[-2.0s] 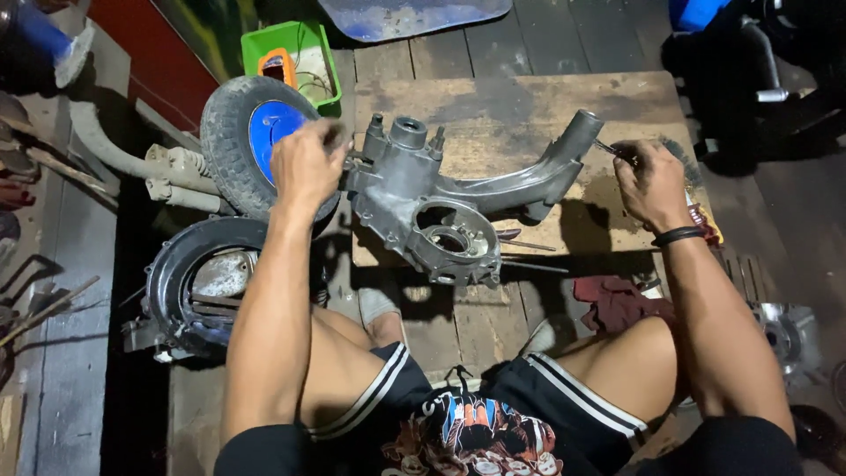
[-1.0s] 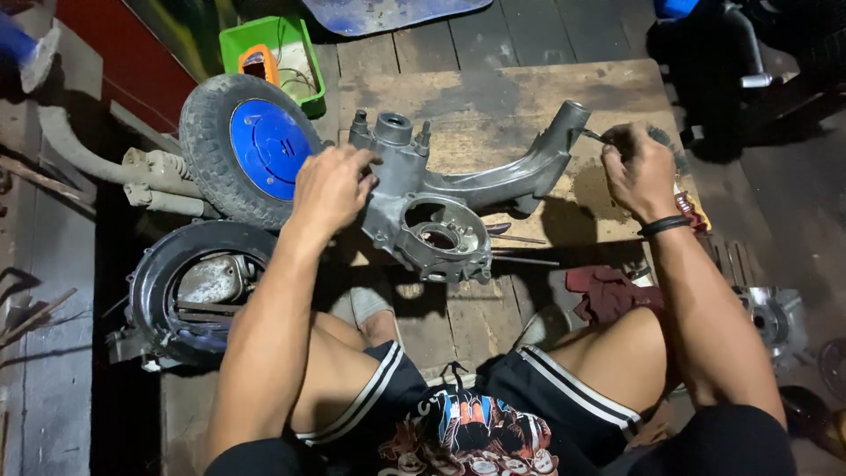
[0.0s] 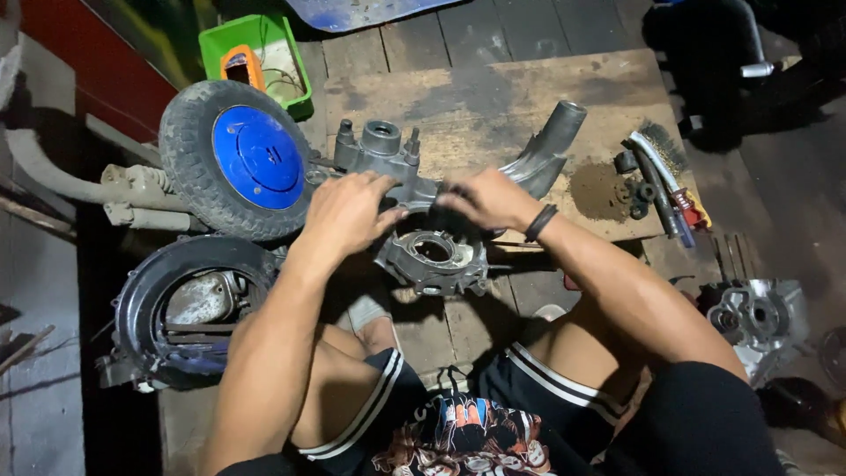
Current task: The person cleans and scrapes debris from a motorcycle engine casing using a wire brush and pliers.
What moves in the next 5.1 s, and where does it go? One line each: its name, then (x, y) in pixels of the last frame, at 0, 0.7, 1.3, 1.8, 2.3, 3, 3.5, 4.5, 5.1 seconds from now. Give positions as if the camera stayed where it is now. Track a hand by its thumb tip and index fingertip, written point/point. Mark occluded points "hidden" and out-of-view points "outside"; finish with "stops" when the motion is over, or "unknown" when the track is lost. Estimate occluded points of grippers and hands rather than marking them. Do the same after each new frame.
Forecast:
small thin metal scraper: (447, 189) (449, 180) (445, 161) (437, 212) (433, 220) (445, 210) (438, 214) (539, 188) (479, 204)
left hand: (399, 215)/(396, 188) (398, 208)/(396, 181) (384, 206)/(386, 191) (383, 208)/(383, 183) (384, 210)/(385, 184) (387, 211)/(387, 185) (383, 214)/(383, 188) (432, 272)/(442, 260) (426, 274)/(443, 259)
right hand: (440, 201)/(451, 200) (446, 190)/(465, 192) (457, 163)/(457, 164) (448, 213)/(445, 215) (451, 224)/(461, 225) (456, 221)/(455, 222) (450, 226)/(461, 229) (538, 188)/(537, 187) (484, 207)/(498, 204)

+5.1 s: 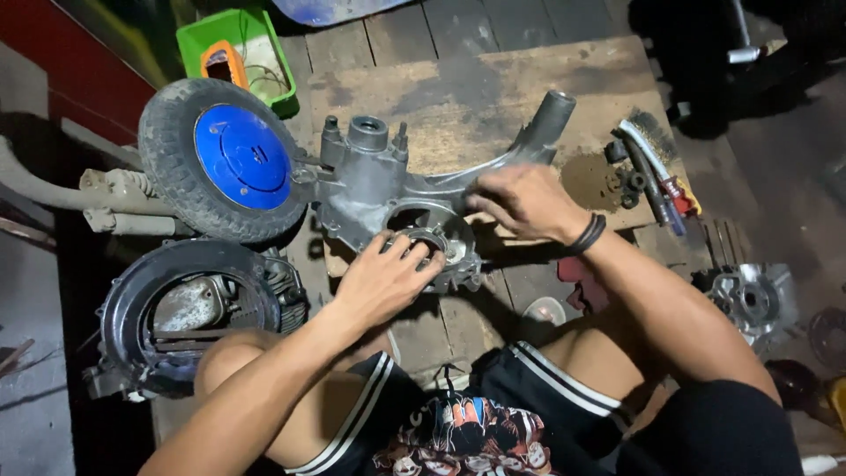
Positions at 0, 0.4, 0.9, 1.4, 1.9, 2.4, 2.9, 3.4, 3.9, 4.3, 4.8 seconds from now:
small thin metal scraper: (468, 201) (461, 193) (457, 184) (465, 152) (519, 141) (475, 172) (477, 159) (446, 187) (460, 176) (450, 192) (454, 188)
left hand: (417, 273)/(433, 258) (423, 274)/(437, 257) (417, 282)/(437, 257) (414, 291)/(439, 256) (429, 274)/(443, 259) stops
right hand: (473, 204)/(487, 200) (465, 201)/(474, 196) (461, 162)/(466, 164) (472, 137)/(478, 141) (510, 131)/(518, 135) (476, 171)/(485, 176) (485, 162)/(493, 160) (457, 180)/(455, 179) (466, 177)/(465, 174) (454, 199)/(464, 194) (461, 208)/(472, 199)

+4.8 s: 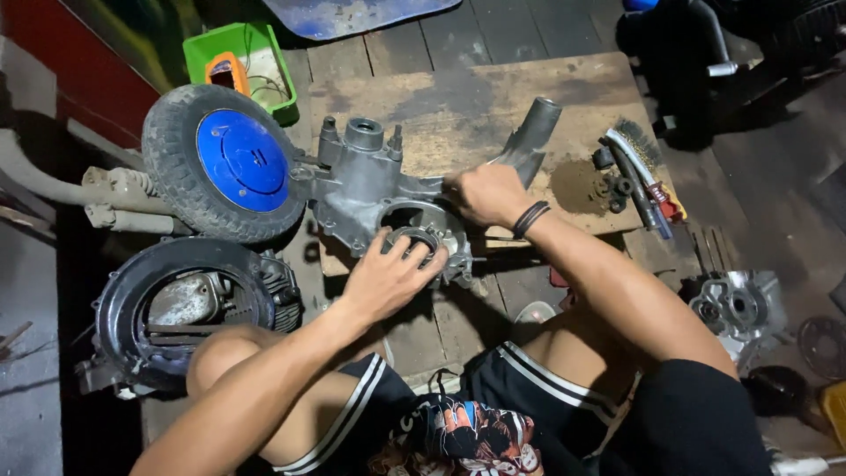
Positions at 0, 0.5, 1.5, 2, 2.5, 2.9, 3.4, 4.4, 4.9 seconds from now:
grey metal engine casing with curved arm: (399, 190) (399, 192) (397, 190) (396, 194) (396, 194) (407, 184) (421, 162) (422, 154) (422, 154)
small thin metal scraper: (448, 188) (447, 187) (476, 186) (451, 186) (503, 165) (591, 128) (614, 168) (530, 160) (528, 162)
left hand: (425, 263)/(439, 253) (425, 265)/(440, 252) (421, 262)/(438, 251) (420, 264)/(438, 253) (416, 266)/(441, 252) (411, 250)/(438, 200) (421, 207)/(434, 148) (422, 211)/(431, 156) (422, 206)/(431, 156)
right hand: (454, 206)/(465, 198) (460, 202)/(471, 193) (482, 197)/(494, 191) (454, 199)/(465, 191) (513, 178)/(524, 181) (591, 150)/(594, 132) (623, 183)/(629, 175) (541, 168)/(544, 175) (537, 169)/(545, 179)

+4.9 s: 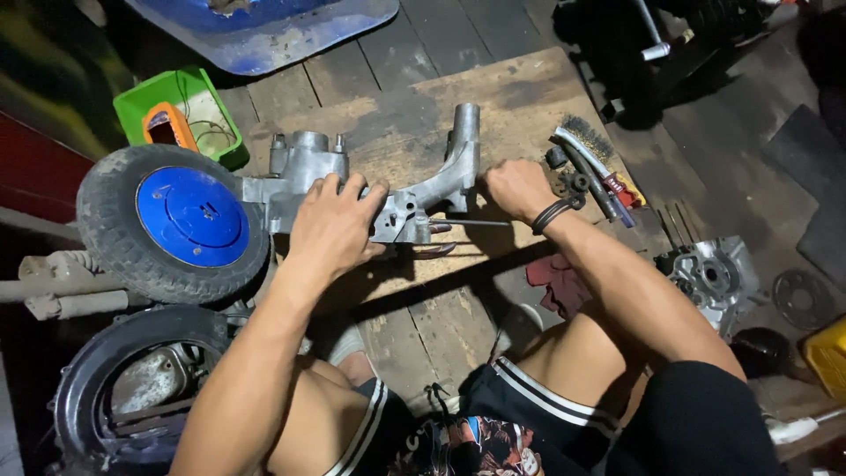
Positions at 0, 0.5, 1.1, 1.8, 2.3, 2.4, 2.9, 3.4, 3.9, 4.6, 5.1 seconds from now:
right hand: (492, 182)/(502, 191) (494, 175)/(503, 185) (493, 174)/(501, 181) (490, 173)/(497, 182) (494, 169)/(500, 179) (497, 170)/(504, 180) (494, 172)/(502, 181) (501, 172)/(510, 184) (499, 170)/(506, 184) (502, 176)/(512, 183) (494, 181)/(494, 172)

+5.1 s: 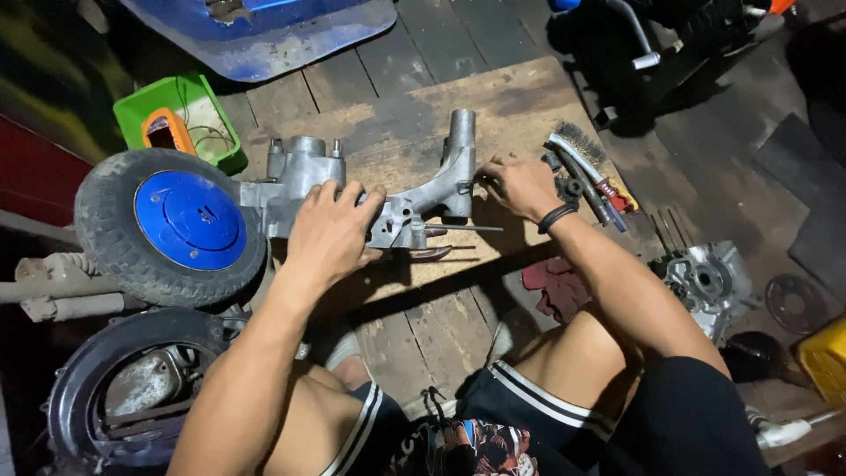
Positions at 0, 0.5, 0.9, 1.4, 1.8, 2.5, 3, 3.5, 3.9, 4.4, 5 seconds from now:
small thin metal scraper: (481, 177) (476, 181) (471, 185) (470, 182) (471, 180) (477, 184) (468, 195) (475, 190) (476, 184) (476, 184) (472, 175)
right hand: (488, 186)/(489, 177) (487, 185)/(482, 185) (475, 194)/(475, 193) (475, 190)/(479, 191) (475, 188)/(481, 190) (481, 194)/(488, 187) (469, 201)/(471, 191) (476, 194)/(479, 181) (482, 188)/(487, 184) (476, 193)/(485, 196) (471, 188)/(478, 192)

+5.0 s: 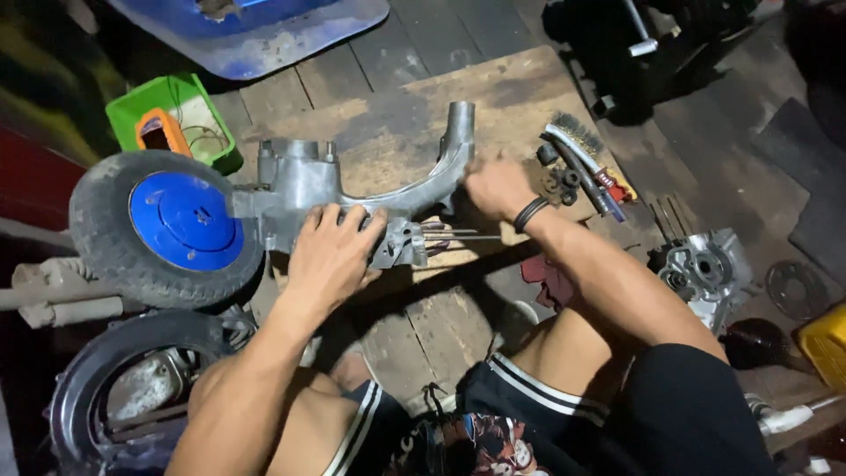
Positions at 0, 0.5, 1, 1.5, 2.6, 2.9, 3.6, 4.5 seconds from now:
grey metal engine casing with curved arm: (358, 213) (363, 215) (362, 212) (361, 215) (362, 215) (360, 212) (361, 206) (364, 171)
small thin metal scraper: (468, 173) (476, 176) (476, 184) (477, 187) (474, 185) (483, 150) (489, 168) (484, 178)
left hand: (372, 274)/(380, 212) (372, 277)/(380, 219) (374, 275)/(381, 214) (374, 275)/(381, 216) (373, 276)/(383, 217) (372, 274)/(381, 213) (374, 261)/(373, 200) (370, 194)/(364, 127)
right hand: (468, 186)/(475, 190) (472, 188)/(492, 181) (475, 191)/(484, 188) (474, 194)/(483, 188) (470, 190)/(489, 188) (502, 146)/(502, 144) (501, 171)/(505, 164) (487, 176)/(489, 172)

